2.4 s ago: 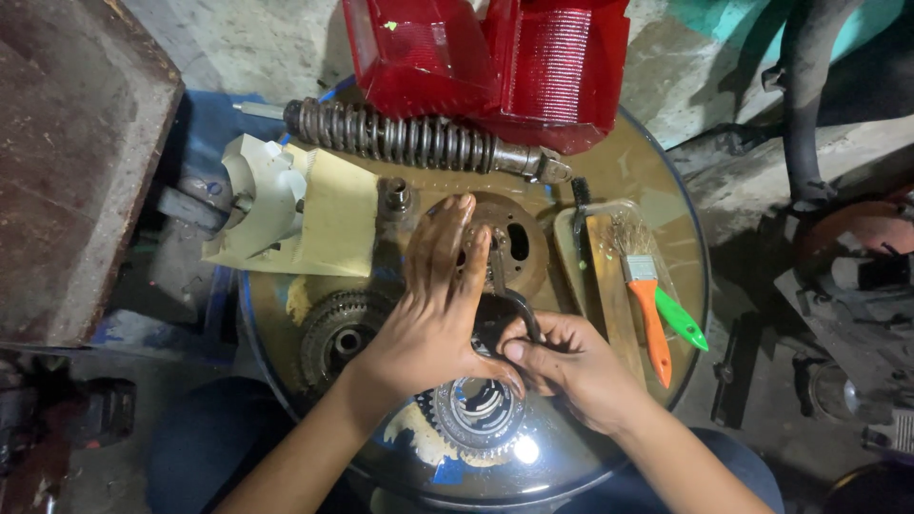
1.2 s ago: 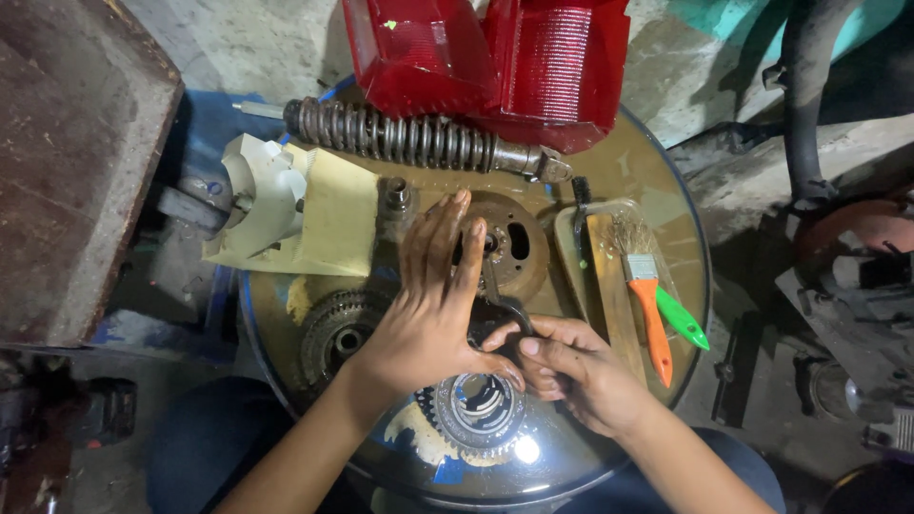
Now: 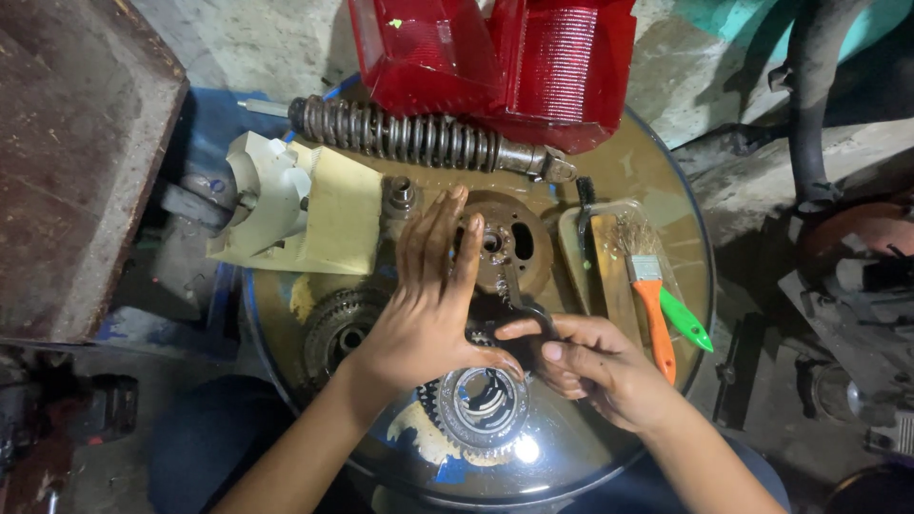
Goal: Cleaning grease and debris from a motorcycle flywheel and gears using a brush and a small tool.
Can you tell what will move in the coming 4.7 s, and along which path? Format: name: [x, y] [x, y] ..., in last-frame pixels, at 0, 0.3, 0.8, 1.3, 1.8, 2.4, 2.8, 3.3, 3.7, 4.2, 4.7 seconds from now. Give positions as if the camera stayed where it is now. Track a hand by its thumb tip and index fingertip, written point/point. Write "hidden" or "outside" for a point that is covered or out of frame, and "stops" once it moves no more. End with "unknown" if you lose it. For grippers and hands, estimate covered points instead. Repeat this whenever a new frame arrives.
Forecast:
small black-handled wire brush: [537, 313] [572, 299] [591, 315] [586, 315] [650, 285] [565, 308] [573, 311] [572, 297] [561, 306] [544, 297] [546, 308]
left hand: [528, 375]/[480, 220] [513, 371]/[481, 219] [514, 345]/[474, 221] [505, 332]/[464, 212] [498, 317]/[461, 207] [359, 256]/[446, 187] [333, 223]/[475, 200] [363, 218]/[475, 200] [458, 288]/[474, 241] [455, 280]/[494, 233] [451, 279]/[481, 250]
right hand: [544, 352]/[503, 331] [576, 340]/[542, 314] [613, 338]/[576, 319] [599, 335]/[573, 317] [634, 296]/[600, 296] [580, 335]/[595, 319] [585, 337]/[590, 295] [589, 322]/[605, 321] [576, 328]/[579, 316] [558, 324]/[542, 322] [566, 332]/[543, 322]

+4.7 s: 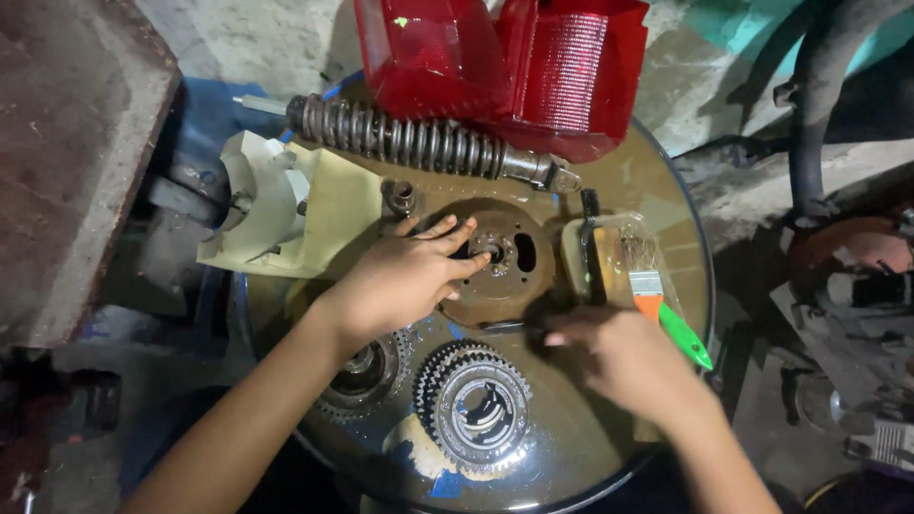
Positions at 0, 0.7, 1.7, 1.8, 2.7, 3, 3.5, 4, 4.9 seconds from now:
small black-handled wire brush: [548, 326] [539, 324] [573, 313] [551, 331] [583, 309] [569, 320] [570, 316] [535, 336] [579, 312]
left hand: [453, 293]/[484, 264] [453, 295]/[480, 267] [457, 302]/[488, 259] [472, 303]/[488, 258] [487, 307]/[496, 275] [477, 302]/[494, 276] [470, 300]/[493, 277] [464, 302]/[495, 276] [457, 311]/[494, 272]
right hand: [568, 351]/[545, 340] [556, 347]/[538, 338] [609, 341]/[569, 329] [574, 355]/[547, 334] [607, 330]/[591, 323] [587, 337]/[565, 330] [593, 337]/[568, 329] [555, 360]/[533, 336] [594, 330]/[580, 320]

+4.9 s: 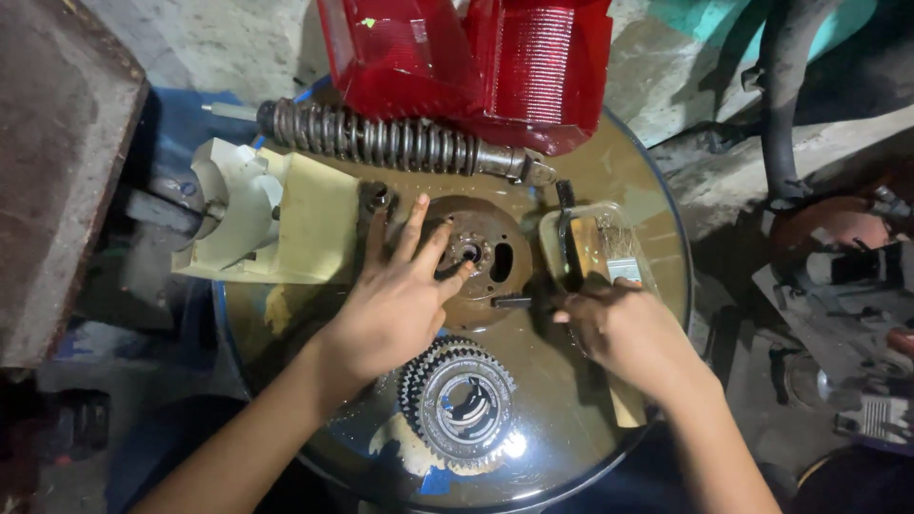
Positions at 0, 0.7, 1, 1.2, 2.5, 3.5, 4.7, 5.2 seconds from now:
small black-handled wire brush: [557, 303] [537, 319] [508, 335] [549, 311] [497, 320] [531, 304] [528, 280] [500, 299]
left hand: [437, 308]/[471, 267] [436, 309]/[471, 268] [434, 314]/[472, 268] [432, 315]/[473, 269] [432, 331]/[472, 271] [440, 348]/[471, 267] [415, 337]/[436, 262] [419, 338]/[437, 258]
right hand: [572, 320]/[558, 311] [579, 343]/[526, 324] [522, 358]/[507, 333] [581, 332]/[546, 314] [524, 341]/[495, 320] [553, 331]/[537, 309] [560, 293]/[518, 287] [514, 308]/[495, 315]

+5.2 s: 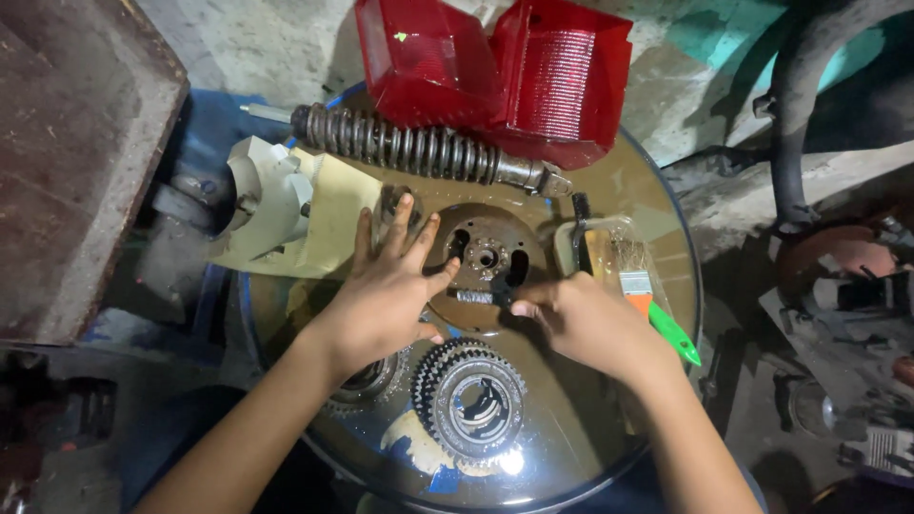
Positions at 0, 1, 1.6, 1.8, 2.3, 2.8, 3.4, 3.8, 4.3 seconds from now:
small black-handled wire brush: [520, 301] [550, 284] [542, 295] [523, 296] [556, 301] [523, 284] [545, 295] [548, 300] [517, 287]
left hand: [438, 337]/[459, 260] [434, 338]/[461, 262] [435, 338]/[460, 262] [435, 338]/[459, 262] [434, 339]/[459, 263] [432, 340]/[453, 270] [413, 324]/[438, 262] [411, 317]/[437, 266] [410, 311]/[439, 264]
right hand: [533, 310]/[514, 317] [551, 286]/[552, 293] [545, 308]/[551, 319] [520, 303]/[532, 318] [556, 298]/[568, 328] [521, 288]/[515, 296] [567, 318]/[547, 307] [567, 326]/[561, 330] [526, 306]/[528, 317]

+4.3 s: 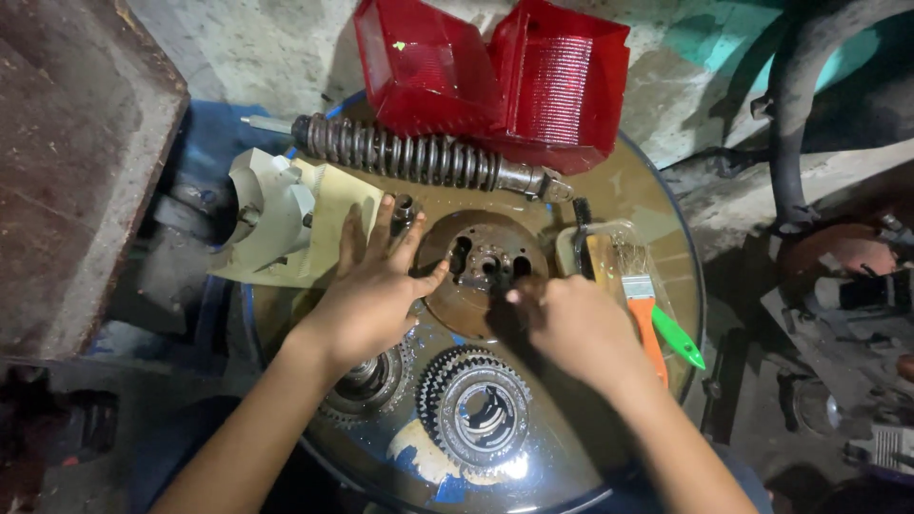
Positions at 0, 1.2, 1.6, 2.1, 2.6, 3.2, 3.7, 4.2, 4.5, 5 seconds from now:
small black-handled wire brush: [520, 293] [517, 292] [524, 293] [545, 300] [509, 294] [519, 294] [517, 295] [501, 315] [508, 306] [512, 303]
right hand: [529, 312]/[532, 323] [524, 301]/[518, 311] [526, 304]/[525, 312] [554, 318]/[550, 325] [510, 300]/[505, 319] [522, 301]/[521, 311] [524, 310]/[494, 288] [532, 332]/[474, 278] [538, 322]/[484, 272] [542, 322]/[490, 267]

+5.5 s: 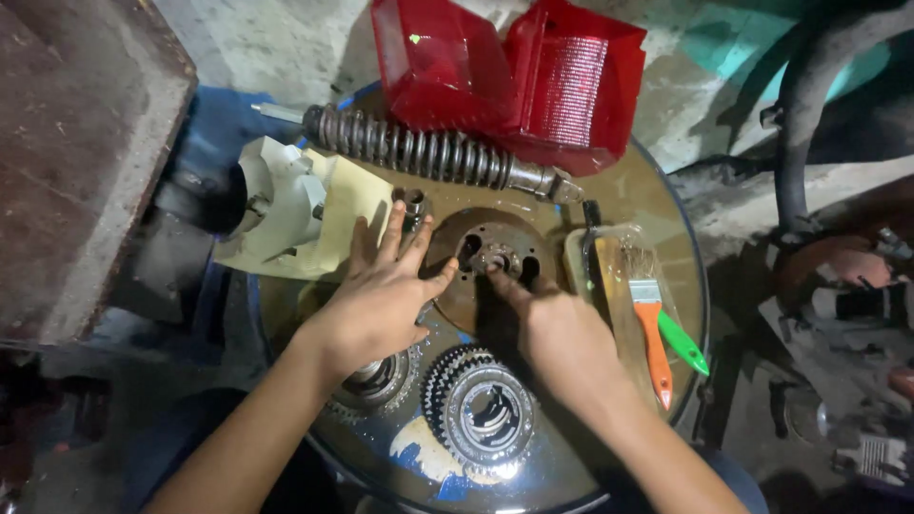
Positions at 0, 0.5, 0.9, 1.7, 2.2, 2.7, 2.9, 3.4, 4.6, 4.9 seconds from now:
small black-handled wire brush: [517, 298] [514, 312] [522, 308] [532, 324] [536, 325] [534, 340] [539, 333] [540, 338] [514, 363] [520, 359]
right hand: [545, 321]/[494, 265] [543, 337]/[491, 280] [553, 326]/[497, 272] [562, 348]/[504, 291] [571, 359]/[509, 305] [573, 373]/[508, 310] [574, 370]/[514, 306] [557, 373]/[514, 310] [531, 388]/[515, 354] [534, 375]/[512, 352]

